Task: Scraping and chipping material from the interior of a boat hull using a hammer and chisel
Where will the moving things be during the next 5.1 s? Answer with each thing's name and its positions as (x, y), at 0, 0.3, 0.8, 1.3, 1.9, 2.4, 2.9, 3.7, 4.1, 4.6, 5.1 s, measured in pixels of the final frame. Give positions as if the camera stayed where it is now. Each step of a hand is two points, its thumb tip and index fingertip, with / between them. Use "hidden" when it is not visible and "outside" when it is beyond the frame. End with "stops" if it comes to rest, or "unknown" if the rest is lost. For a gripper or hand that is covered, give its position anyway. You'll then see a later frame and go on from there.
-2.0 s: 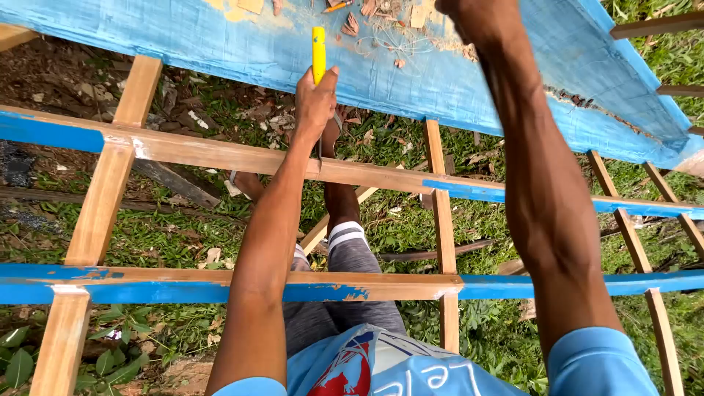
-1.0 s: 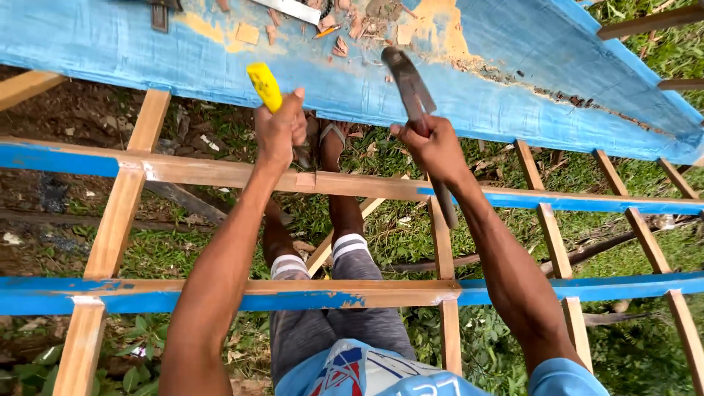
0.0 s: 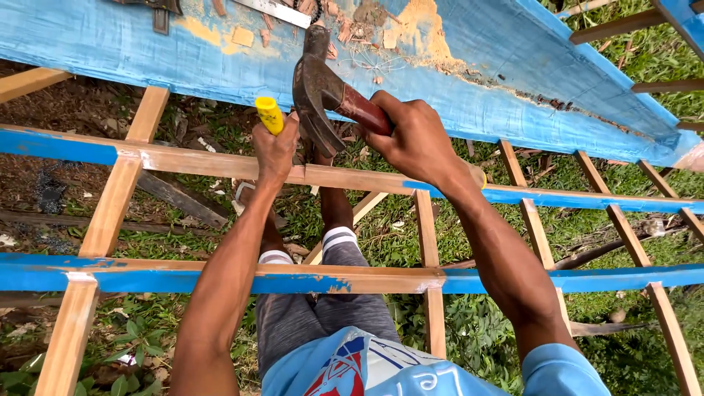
yellow-handled chisel: (272, 120) (282, 143) (283, 157) (285, 172) (234, 121) (302, 133) (288, 89) (291, 108) (290, 108) (308, 146) (274, 105)
claw hammer with wooden handle: (374, 119) (368, 123) (358, 146) (351, 171) (380, 161) (412, 168) (413, 164) (397, 144) (399, 125) (389, 125) (393, 60)
left hand: (294, 114)/(293, 132) (304, 142)/(304, 144) (306, 140)/(300, 128) (273, 128)/(256, 121) (234, 96)/(257, 112) (308, 149)/(313, 146) (308, 86)/(306, 102) (306, 103)/(306, 122) (304, 105)/(305, 125) (320, 149)/(319, 156) (295, 99)/(291, 117)
right hand: (367, 136)/(370, 121) (366, 139)/(365, 120) (361, 155)/(356, 136) (345, 165)/(342, 154) (373, 171)/(374, 156) (401, 173)/(405, 166) (395, 175)/(407, 170) (389, 157)/(390, 143) (393, 143)/(388, 127) (364, 126)/(354, 116) (382, 73)/(387, 67)

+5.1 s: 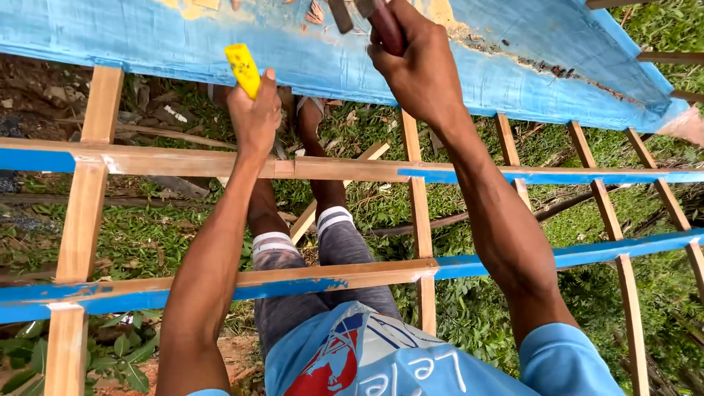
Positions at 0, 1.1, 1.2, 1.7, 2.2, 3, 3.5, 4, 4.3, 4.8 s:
yellow-handled chisel: (248, 79) (248, 87) (229, 76) (267, 101) (262, 104) (295, 114) (291, 116) (270, 70) (275, 72) (306, 75)
claw hammer with wooden handle: (391, 35) (365, 83) (376, 72) (390, 80) (394, 68) (379, 92) (392, 122) (395, 99) (394, 100) (403, 90)
left hand: (272, 71)/(269, 92) (270, 81)/(274, 99) (257, 69)/(257, 91) (292, 93)/(290, 119) (288, 96)/(287, 122) (314, 108)/(310, 131) (297, 124)/(294, 123) (292, 77)/(293, 72) (297, 67)/(293, 72) (320, 79)/(316, 80)
right hand: (377, 50)/(383, 44) (371, 98)/(361, 85) (382, 88)/(367, 73) (396, 94)/(386, 82) (400, 83)/(393, 66) (366, 85)/(357, 85) (376, 125)/(375, 115) (396, 111)/(390, 106) (396, 113)/(391, 107) (400, 107)/(401, 94)

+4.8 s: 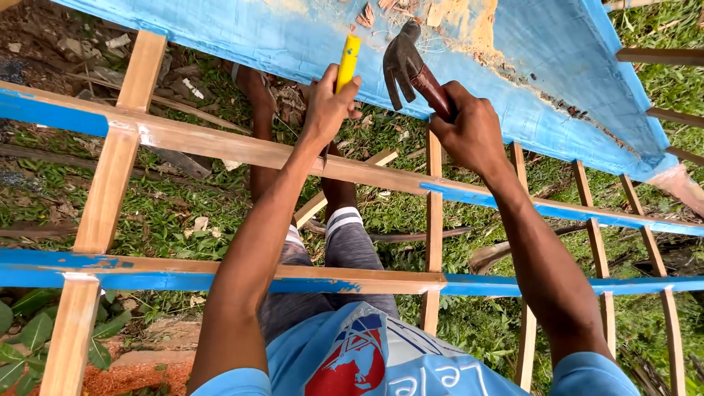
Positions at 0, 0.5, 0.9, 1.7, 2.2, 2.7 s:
yellow-handled chisel: (347, 73) (339, 67) (346, 72) (354, 75) (358, 106) (342, 80)
claw hammer with wooden handle: (443, 106) (448, 96) (462, 78) (431, 74) (436, 121) (504, 93)
left hand: (361, 79)/(354, 79) (357, 69)/(354, 72) (361, 76)/(359, 78) (368, 83)/(362, 86) (373, 115)/(368, 112) (345, 96)/(342, 94)
right hand: (437, 121)/(440, 109) (443, 113)/(441, 96) (452, 99)/(451, 78) (432, 78)/(427, 77) (433, 118)/(438, 122) (478, 90)/(481, 83)

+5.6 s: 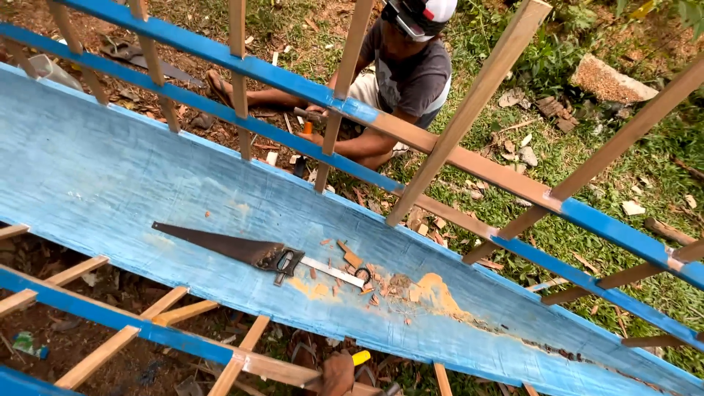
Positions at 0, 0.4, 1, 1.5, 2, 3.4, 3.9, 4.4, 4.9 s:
yellow-handled chisel: (357, 360) (335, 329) (349, 360) (362, 365) (333, 305) (352, 362) (339, 331) (350, 340) (344, 327)
claw hammer with wooden handle: hidden hidden hidden outside outside (415, 345) (413, 318) (436, 300) (408, 331)
left hand: (352, 368)/(346, 359) (351, 342)/(346, 339) (330, 363)/(335, 381) (364, 381)/(354, 385) (342, 303)/(343, 317) (363, 362)/(361, 371) (353, 329)/(345, 344) (364, 341)/(356, 359) (359, 326)/(352, 344)

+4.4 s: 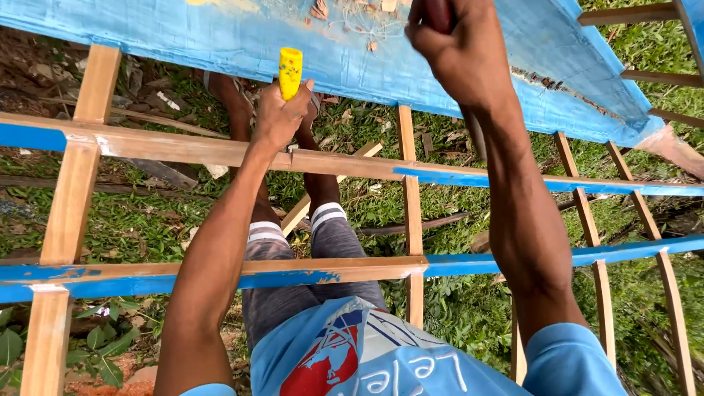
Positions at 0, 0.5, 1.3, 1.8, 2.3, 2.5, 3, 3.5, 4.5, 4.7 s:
yellow-handled chisel: (289, 80) (278, 65) (293, 81) (300, 84) (292, 86) (295, 86) (296, 82) (302, 98) (265, 73) (269, 72)
claw hammer with wooden handle: (449, 38) (383, 80) (429, 27) (436, 20) (435, 25) (429, 30) (446, 20) (405, 55) (388, 107) (385, 115)
left hand: (312, 82)/(301, 107) (304, 64)/(294, 89) (317, 82)/(310, 104) (324, 86)/(315, 108) (317, 85)/(305, 109) (319, 85)/(308, 108) (321, 85)/(320, 101) (325, 97)/(311, 119) (288, 74)/(280, 88) (297, 71)/(282, 89)
right hand: (411, 38)/(425, 42) (378, 99)/(373, 85) (423, 52)/(429, 43) (424, 46)/(428, 35) (418, 49)/(422, 41) (416, 55)/(418, 45) (424, 41)/(438, 34) (393, 66)/(395, 63) (381, 123)/(384, 118) (378, 126)/(383, 123)

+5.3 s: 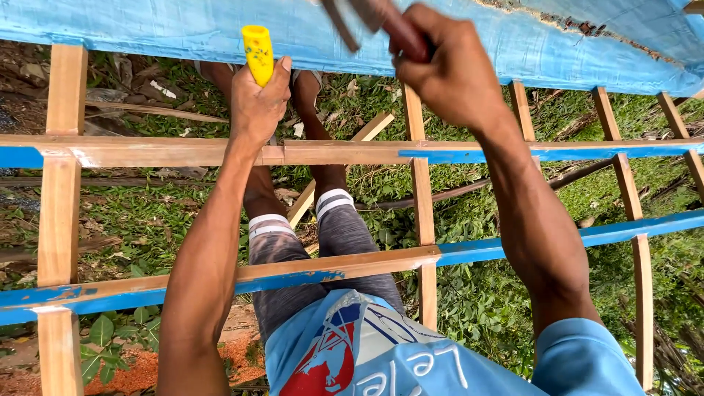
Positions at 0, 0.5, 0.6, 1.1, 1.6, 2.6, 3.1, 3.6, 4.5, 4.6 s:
yellow-handled chisel: (261, 65) (271, 76) (223, 46) (255, 61) (258, 58) (257, 47) (253, 52) (268, 98) (242, 65) (240, 66)
claw hammer with wooden handle: (414, 44) (355, 84) (366, 69) (375, 70) (378, 67) (382, 62) (393, 31) (359, 61) (368, 50) (371, 40)
left hand: (290, 59)/(281, 88) (295, 73)/(288, 60) (263, 46)/(256, 63) (282, 56)/(273, 79) (288, 56)/(280, 78) (286, 43)/(274, 65) (279, 47)/(270, 70) (282, 89)/(267, 111) (274, 61)/(266, 81) (272, 63)/(261, 83)
right hand: (404, 67)/(401, 57) (355, 88)/(342, 77) (364, 89)/(356, 72) (381, 86)/(376, 70) unknown

